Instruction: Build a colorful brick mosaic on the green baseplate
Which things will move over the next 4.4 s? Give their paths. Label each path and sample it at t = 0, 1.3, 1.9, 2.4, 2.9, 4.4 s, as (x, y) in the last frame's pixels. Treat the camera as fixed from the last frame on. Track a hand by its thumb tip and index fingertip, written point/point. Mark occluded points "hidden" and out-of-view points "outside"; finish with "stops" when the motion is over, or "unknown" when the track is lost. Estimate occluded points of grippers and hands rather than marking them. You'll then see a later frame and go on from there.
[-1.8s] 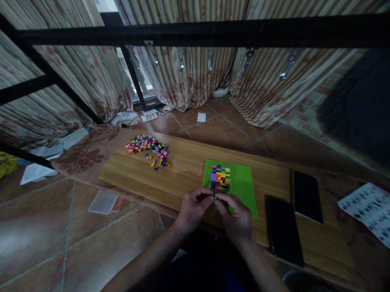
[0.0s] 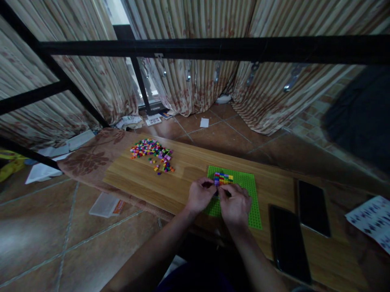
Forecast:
left hand: (215, 187)/(216, 186) (204, 182)/(203, 179) (162, 172)/(165, 168) (198, 210)/(199, 210) (226, 222)/(224, 232) (218, 187)/(217, 184)
right hand: (220, 186)/(218, 189) (201, 244)/(199, 245) unknown

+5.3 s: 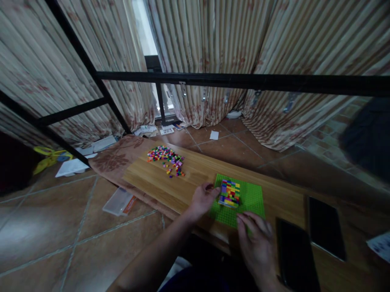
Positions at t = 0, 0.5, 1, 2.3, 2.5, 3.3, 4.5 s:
small yellow brick: hidden hidden hidden hidden hidden (229, 214) (229, 200)
left hand: (219, 191)/(216, 189) (169, 173)/(168, 175) (176, 177)/(177, 179) (170, 214)/(173, 223) (173, 217)/(176, 223) (230, 211)/(229, 203) (228, 193)/(222, 185)

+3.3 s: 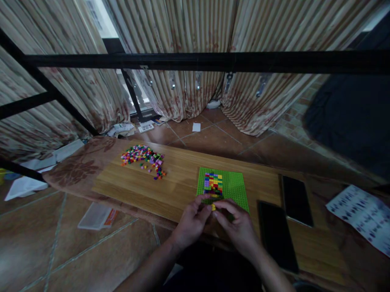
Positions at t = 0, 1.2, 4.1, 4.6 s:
small yellow brick: (213, 207) (213, 192) (212, 196) (212, 196)
left hand: (212, 206)/(211, 197) (210, 186)/(205, 178) (151, 167)/(155, 166) (153, 166)/(156, 166)
right hand: (216, 210)/(212, 206) (215, 193)/(213, 190) unknown

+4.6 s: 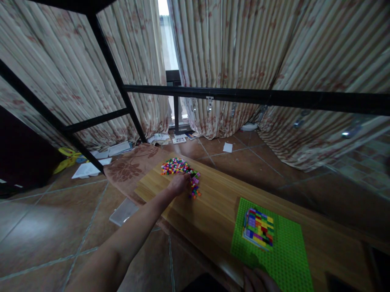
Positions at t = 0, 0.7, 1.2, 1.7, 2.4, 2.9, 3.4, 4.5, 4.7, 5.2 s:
small purple brick: hidden (208, 217) (264, 279) (272, 278) (265, 230) (265, 230) (265, 229) (261, 261) (261, 271) (264, 233)
left hand: (189, 181)/(191, 182) (212, 218)/(210, 218) (270, 286)/(271, 286) unknown

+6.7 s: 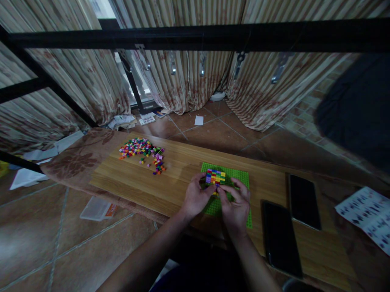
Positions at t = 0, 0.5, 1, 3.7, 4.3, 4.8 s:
small orange brick: hidden hidden hidden hidden (130, 160) (194, 226)
left hand: (214, 185)/(208, 175) (214, 184)/(209, 174) (216, 182)/(210, 175) (128, 155)/(130, 154) (132, 165)/(135, 163) (197, 234)/(196, 220)
right hand: (221, 189)/(220, 187) (222, 190)/(220, 189) (229, 195)/(227, 187) unknown

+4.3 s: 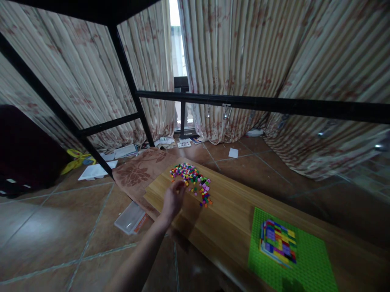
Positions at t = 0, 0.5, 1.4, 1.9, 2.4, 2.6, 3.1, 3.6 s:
small orange brick: (185, 183) outside (300, 253) (294, 248) (293, 248) (292, 250) hidden hidden
left hand: (187, 189)/(189, 187) outside/(264, 287) (280, 255)/(268, 241) (282, 240)/(268, 218) (286, 243)/(269, 217) (286, 243)/(270, 218) unknown

